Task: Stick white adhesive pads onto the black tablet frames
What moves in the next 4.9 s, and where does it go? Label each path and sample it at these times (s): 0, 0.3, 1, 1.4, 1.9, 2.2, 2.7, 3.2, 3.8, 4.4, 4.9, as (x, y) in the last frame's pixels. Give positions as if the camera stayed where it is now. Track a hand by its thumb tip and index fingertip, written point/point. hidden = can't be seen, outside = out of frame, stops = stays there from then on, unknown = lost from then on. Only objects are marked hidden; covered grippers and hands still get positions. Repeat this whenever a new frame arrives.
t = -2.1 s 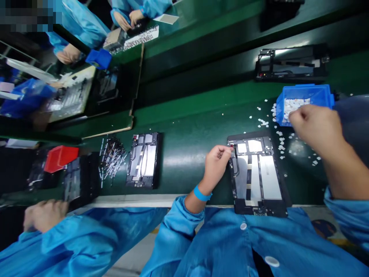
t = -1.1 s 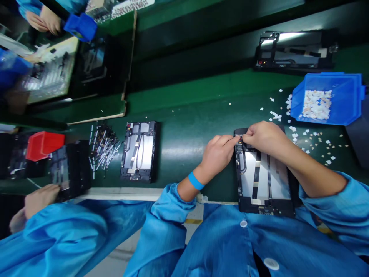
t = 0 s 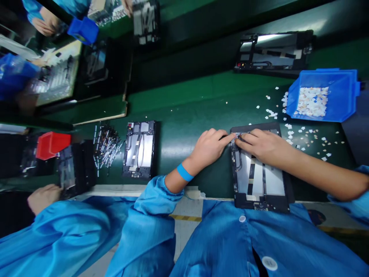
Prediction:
small piece of white tape: hidden hidden outside (287, 163) (230, 143) hidden hidden hidden hidden hidden hidden
left hand: (225, 143)/(233, 136) (224, 145)/(233, 136) (237, 146)/(243, 139) (268, 165)/(269, 154) (226, 143)/(228, 144) (235, 145)/(235, 147) (234, 147)/(234, 146) (235, 148)/(236, 145) (236, 138)/(236, 140) (235, 134)/(237, 137) (234, 135)/(237, 137)
right hand: (247, 146)/(236, 142) (301, 172)/(291, 158) outside (296, 165)/(287, 166) (256, 142)/(247, 138) (251, 141)/(240, 136) stops

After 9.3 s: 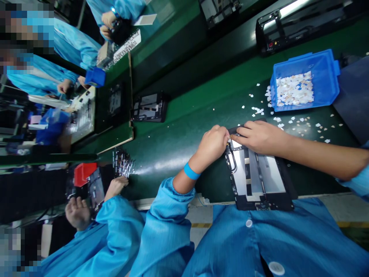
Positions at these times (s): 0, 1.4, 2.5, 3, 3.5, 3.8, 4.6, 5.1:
black tablet frame: (257, 169) (257, 169) (204, 162) (146, 176) stops
black tablet frame: (149, 107) (149, 107) (149, 107) (141, 108) (214, 150) (249, 173) (253, 173) (253, 173)
left hand: (226, 135)/(228, 139) (226, 137)/(224, 134) (187, 170)/(179, 154) (138, 182)/(131, 175) (200, 151)/(196, 141) (233, 177)/(224, 150) (223, 147)/(225, 148) (226, 149)/(227, 148)
right hand: (244, 139)/(234, 138) (244, 140)/(234, 136) (214, 172)/(211, 150) (139, 106)/(147, 108) (213, 195)/(216, 197) (263, 194)/(256, 188) (228, 146)/(224, 147) (230, 147)/(230, 149)

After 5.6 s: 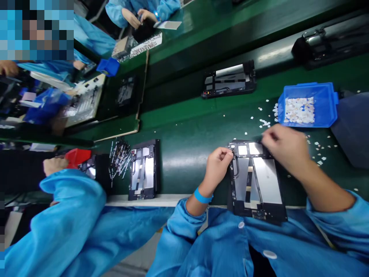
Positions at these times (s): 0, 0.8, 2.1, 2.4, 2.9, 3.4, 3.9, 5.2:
left hand: (232, 153)/(232, 155) (231, 153)/(231, 156) (225, 153)/(230, 148) (227, 154)/(233, 148) (224, 153)/(232, 149) (220, 155)/(228, 149) (227, 157)/(231, 151) (249, 164)/(251, 156)
right hand: (268, 135)/(267, 137) (270, 134)/(268, 135) (236, 144)/(241, 151) (237, 143)/(241, 150) (245, 152)/(236, 147) (246, 155)/(235, 151) (246, 155)/(235, 151) (299, 167)/(295, 169)

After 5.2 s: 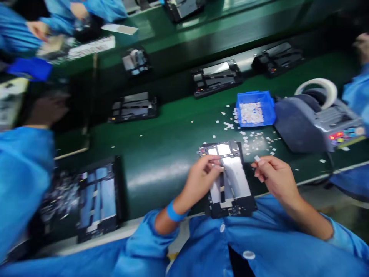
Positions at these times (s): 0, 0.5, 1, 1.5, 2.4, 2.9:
small piece of white tape: (257, 158) (199, 158) hidden hidden hidden hidden
left hand: (217, 167)/(219, 159) (198, 163)/(198, 165) (202, 159)/(202, 162) (205, 150)/(206, 153) (204, 149)/(206, 152) (203, 151)/(204, 149)
right hand: (257, 162)/(255, 164) (221, 154)/(214, 152) (218, 152)/(210, 150) stops

